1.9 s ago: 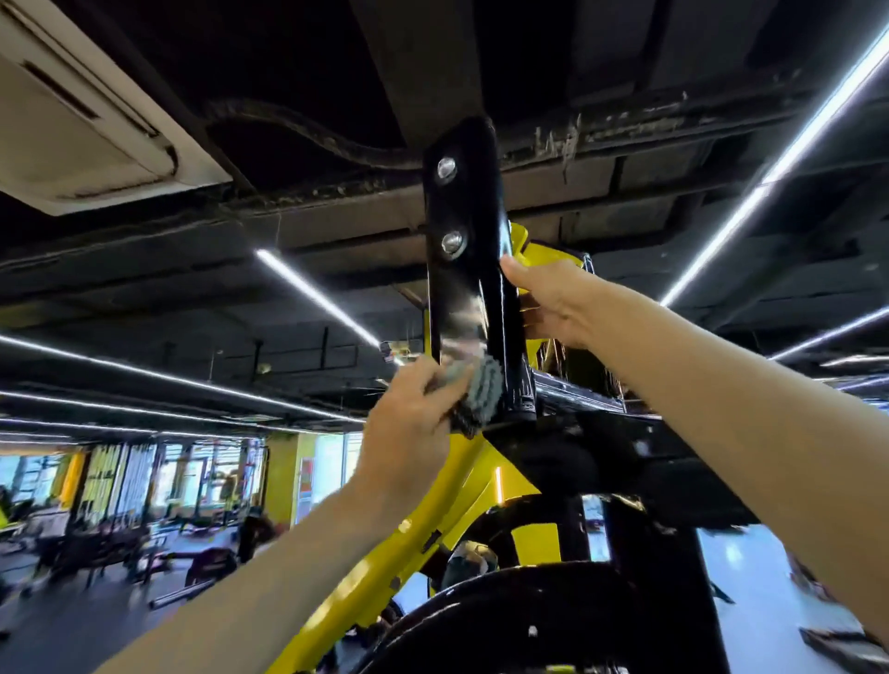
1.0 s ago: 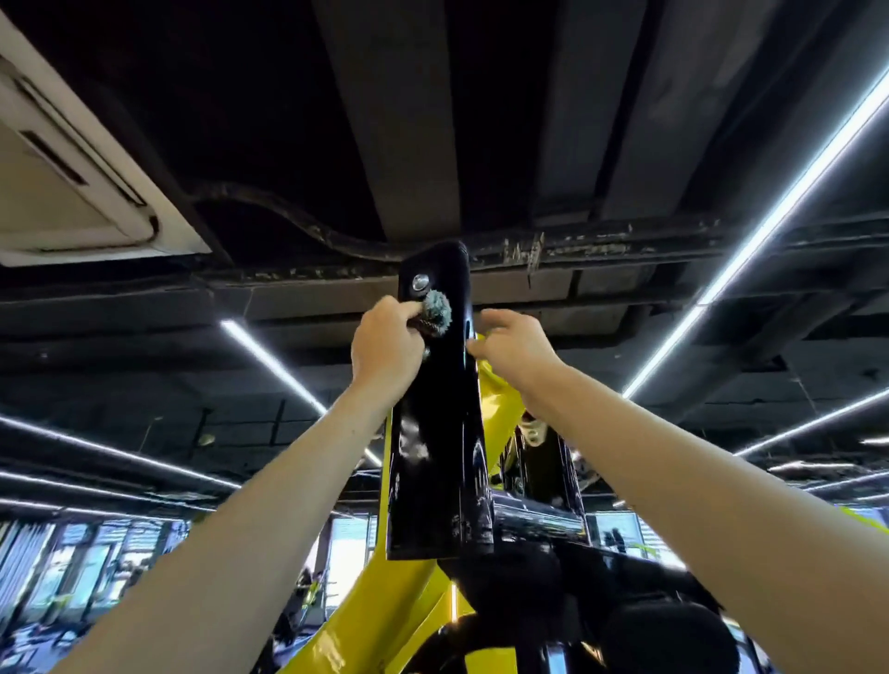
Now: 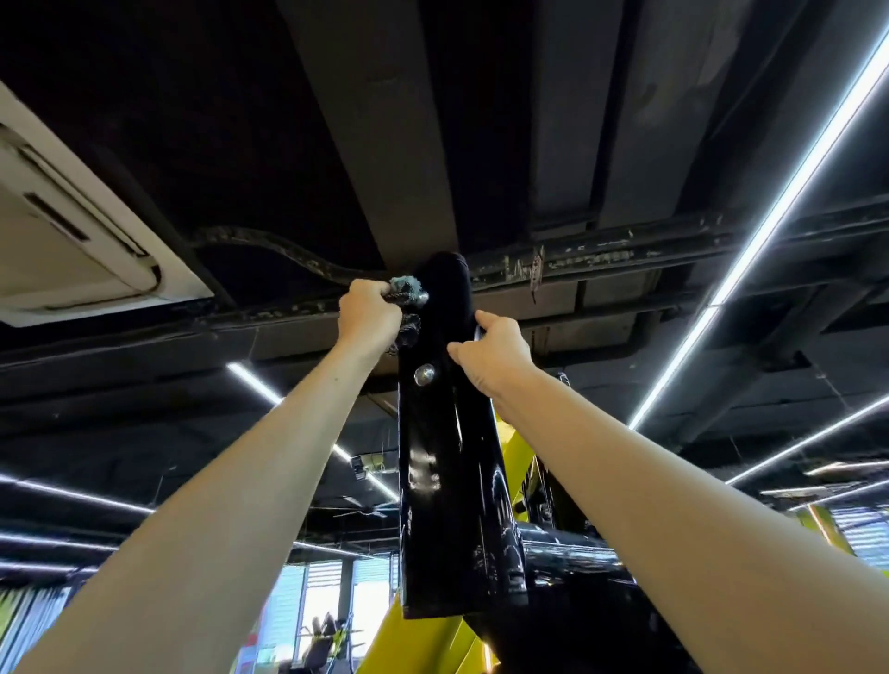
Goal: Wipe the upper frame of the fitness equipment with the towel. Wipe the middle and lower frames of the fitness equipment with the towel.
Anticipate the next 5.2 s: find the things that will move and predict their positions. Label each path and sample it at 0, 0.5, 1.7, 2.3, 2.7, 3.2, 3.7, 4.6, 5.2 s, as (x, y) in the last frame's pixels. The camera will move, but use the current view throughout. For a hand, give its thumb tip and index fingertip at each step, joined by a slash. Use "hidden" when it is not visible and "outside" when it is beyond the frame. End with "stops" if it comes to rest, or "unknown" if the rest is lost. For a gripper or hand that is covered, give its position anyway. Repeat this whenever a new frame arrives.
gray-green towel: (406, 302) (387, 403) (469, 432) (468, 487) outside outside outside hidden hidden
left hand: (377, 315)/(389, 295) (403, 399)/(409, 408) (430, 419)/(475, 392) (425, 473)/(470, 442) outside outside unknown
right hand: (457, 349)/(472, 324) (458, 344)/(473, 315) (515, 491)/(486, 479) (522, 495)/(489, 482) (564, 636)/(545, 561) outside outside unknown

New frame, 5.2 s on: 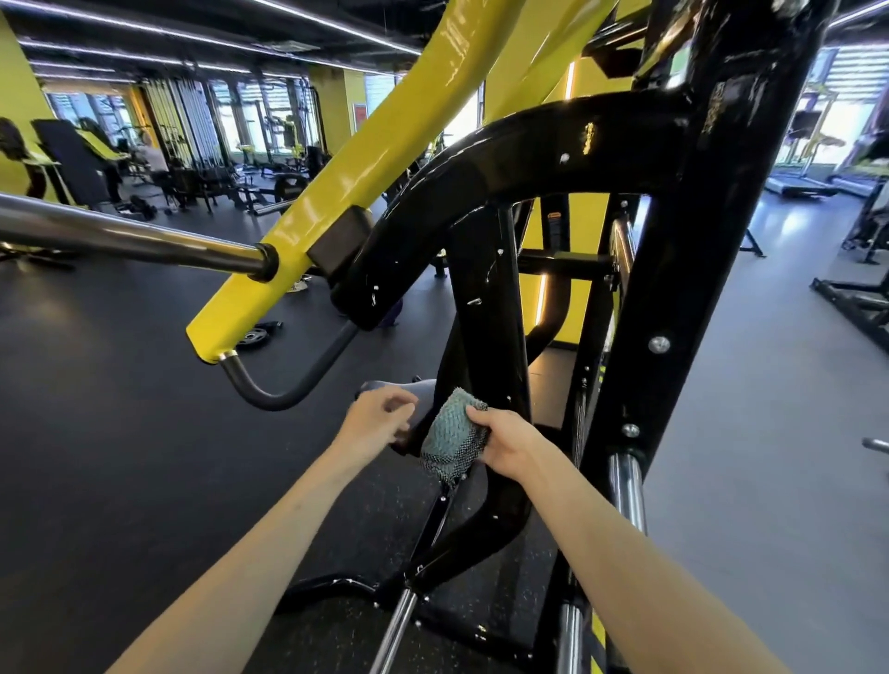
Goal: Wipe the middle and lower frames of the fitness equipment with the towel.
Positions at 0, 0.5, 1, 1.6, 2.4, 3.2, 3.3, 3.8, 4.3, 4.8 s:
gray-green towel: (453, 436) (477, 420) (469, 268) (478, 260) (481, 281) (464, 239) (467, 259) (499, 278) (513, 247) (507, 277)
left hand: (416, 404)/(423, 403) (483, 418)/(484, 420) (481, 262)/(459, 265) (475, 266)/(487, 248) (477, 281)/(492, 268) (461, 243)/(474, 230) (462, 262)/(476, 249) (492, 269)/(503, 263) (505, 246)/(513, 233) (502, 280)/(515, 268)
right hand: (461, 413)/(450, 408) (484, 389)/(475, 394) (528, 307)/(525, 302) (501, 289)/(510, 269) (506, 296)/(509, 276) stops

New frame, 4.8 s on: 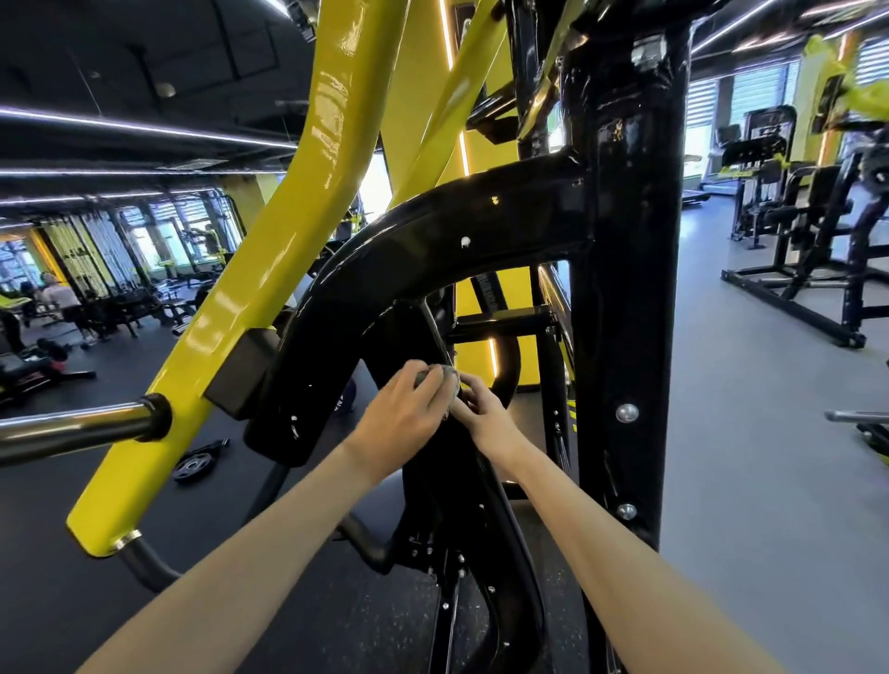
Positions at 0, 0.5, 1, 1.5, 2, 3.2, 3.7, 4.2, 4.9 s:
gray-green towel: (439, 378) (435, 315) (424, 344) (466, 400) (505, 452) (421, 457) (377, 401) (368, 387) (479, 501)
left hand: (434, 383)/(445, 365) (427, 349)/(437, 332) (448, 377)/(458, 368) (480, 470)/(485, 466) (484, 469)/(496, 460) (409, 476)/(421, 446) (372, 390)/(372, 384) (363, 377)/(367, 369) (477, 535)/(502, 505)
right hand: (442, 397)/(441, 373) (437, 423)/(444, 392) (454, 437)/(458, 415) (500, 471)/(490, 442) (511, 482)/(497, 445) (446, 427)/(454, 403) (447, 428)/(456, 400) (450, 425)/(455, 399) (513, 489)/(505, 474)

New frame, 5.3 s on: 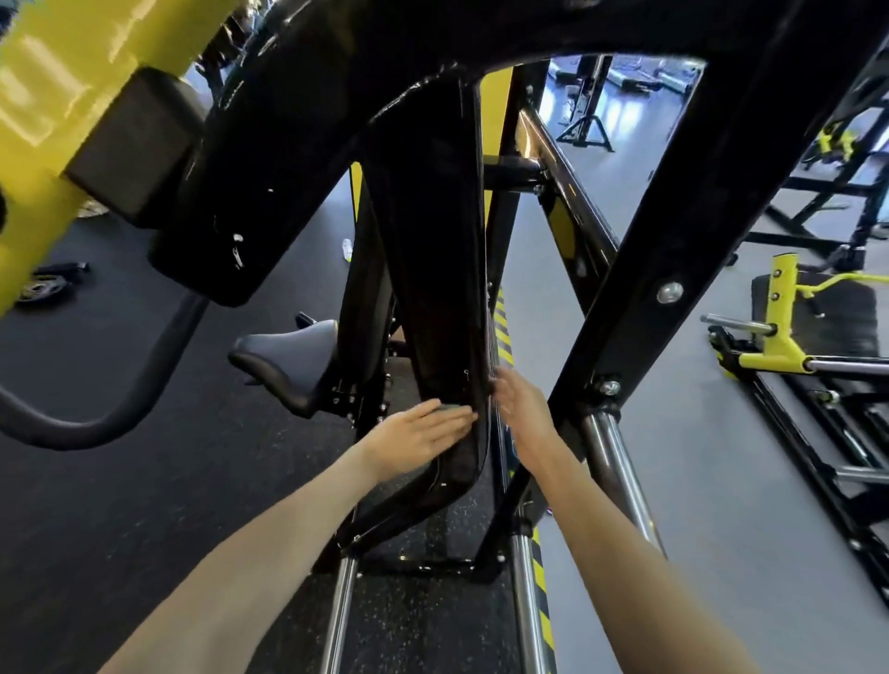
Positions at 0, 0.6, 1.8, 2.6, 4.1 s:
gray-green towel: (451, 411) (460, 378) hidden (470, 395) (487, 451)
left hand: (432, 431)/(460, 418) (454, 381)/(482, 364) (502, 391)/(485, 387) (450, 397)/(472, 386) (473, 463)/(486, 437)
right hand: (498, 375)/(479, 375) (506, 370)/(472, 383) (494, 382)/(475, 373) (513, 379)/(496, 356) (518, 406)/(474, 404)

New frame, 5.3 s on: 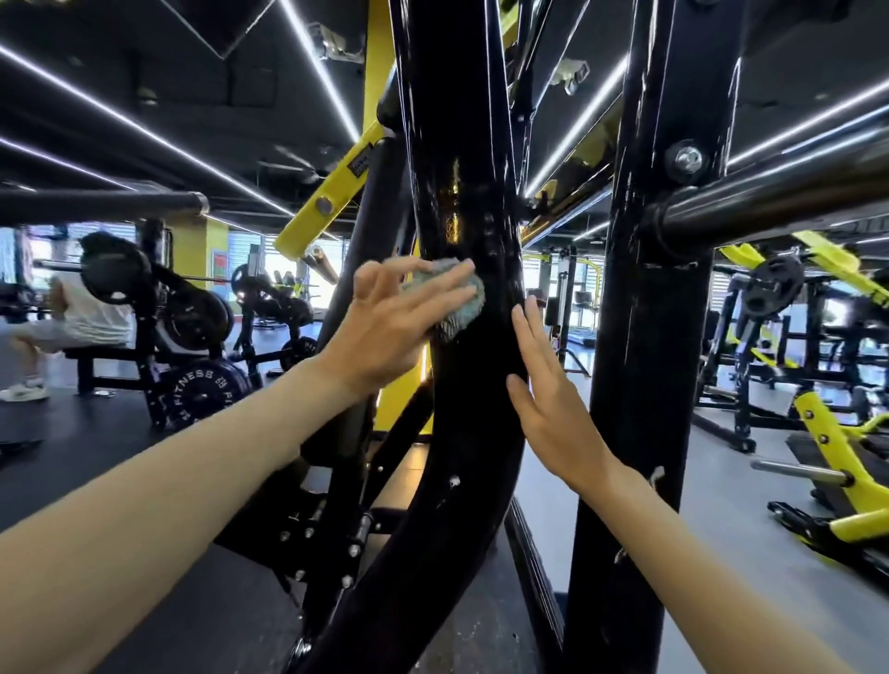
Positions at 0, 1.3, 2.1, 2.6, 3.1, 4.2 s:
gray-green towel: (449, 297) (443, 260) (542, 468) (535, 496) (496, 485) (461, 582)
left hand: (429, 312)/(468, 280) (427, 287)/(438, 231) (515, 456)/(505, 440) (506, 492)/(509, 473) (466, 462)/(509, 449) (438, 570)/(476, 567)
right hand: (508, 375)/(515, 307) (524, 355)/(529, 306) (566, 392)/(550, 369) (555, 401)/(537, 384) (519, 405)/(498, 441) (535, 419)/(498, 428)

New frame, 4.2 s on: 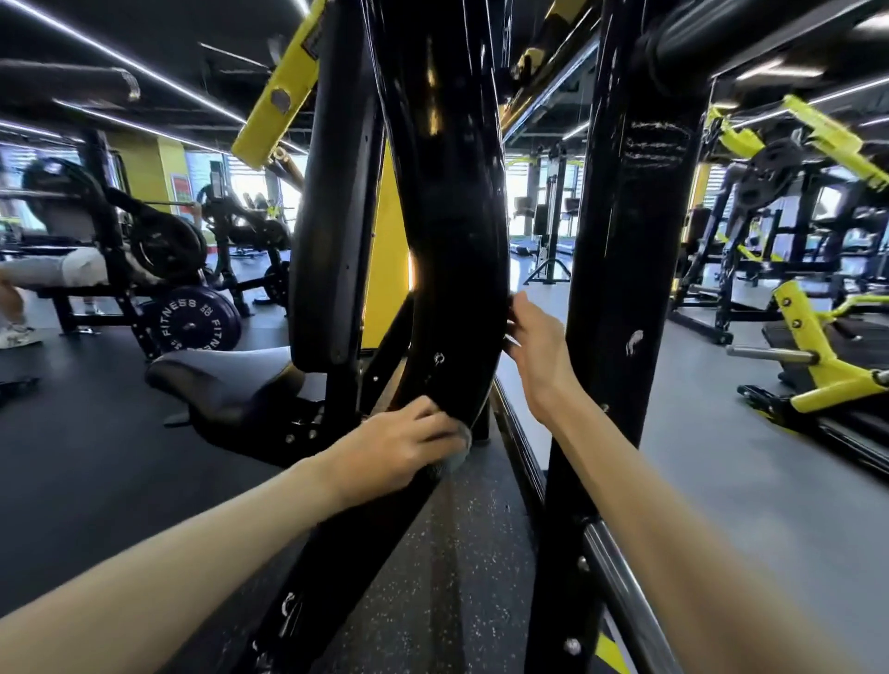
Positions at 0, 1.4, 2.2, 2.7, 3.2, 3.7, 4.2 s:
gray-green towel: (451, 446) (447, 401) (416, 427) (427, 482) (437, 466) (503, 401) (422, 500)
left hand: (429, 438)/(465, 433) (434, 398)/(446, 382) (415, 441)/(414, 399) (416, 481)/(431, 454) (438, 471)/(458, 465) (487, 417)/(483, 399) (410, 494)/(432, 476)
right hand: (517, 294)/(481, 306) (480, 335)/(475, 332) (476, 389)/(474, 378) (484, 394)/(451, 395) (518, 403)/(464, 410) (527, 394)/(463, 410) (497, 419)/(443, 437)

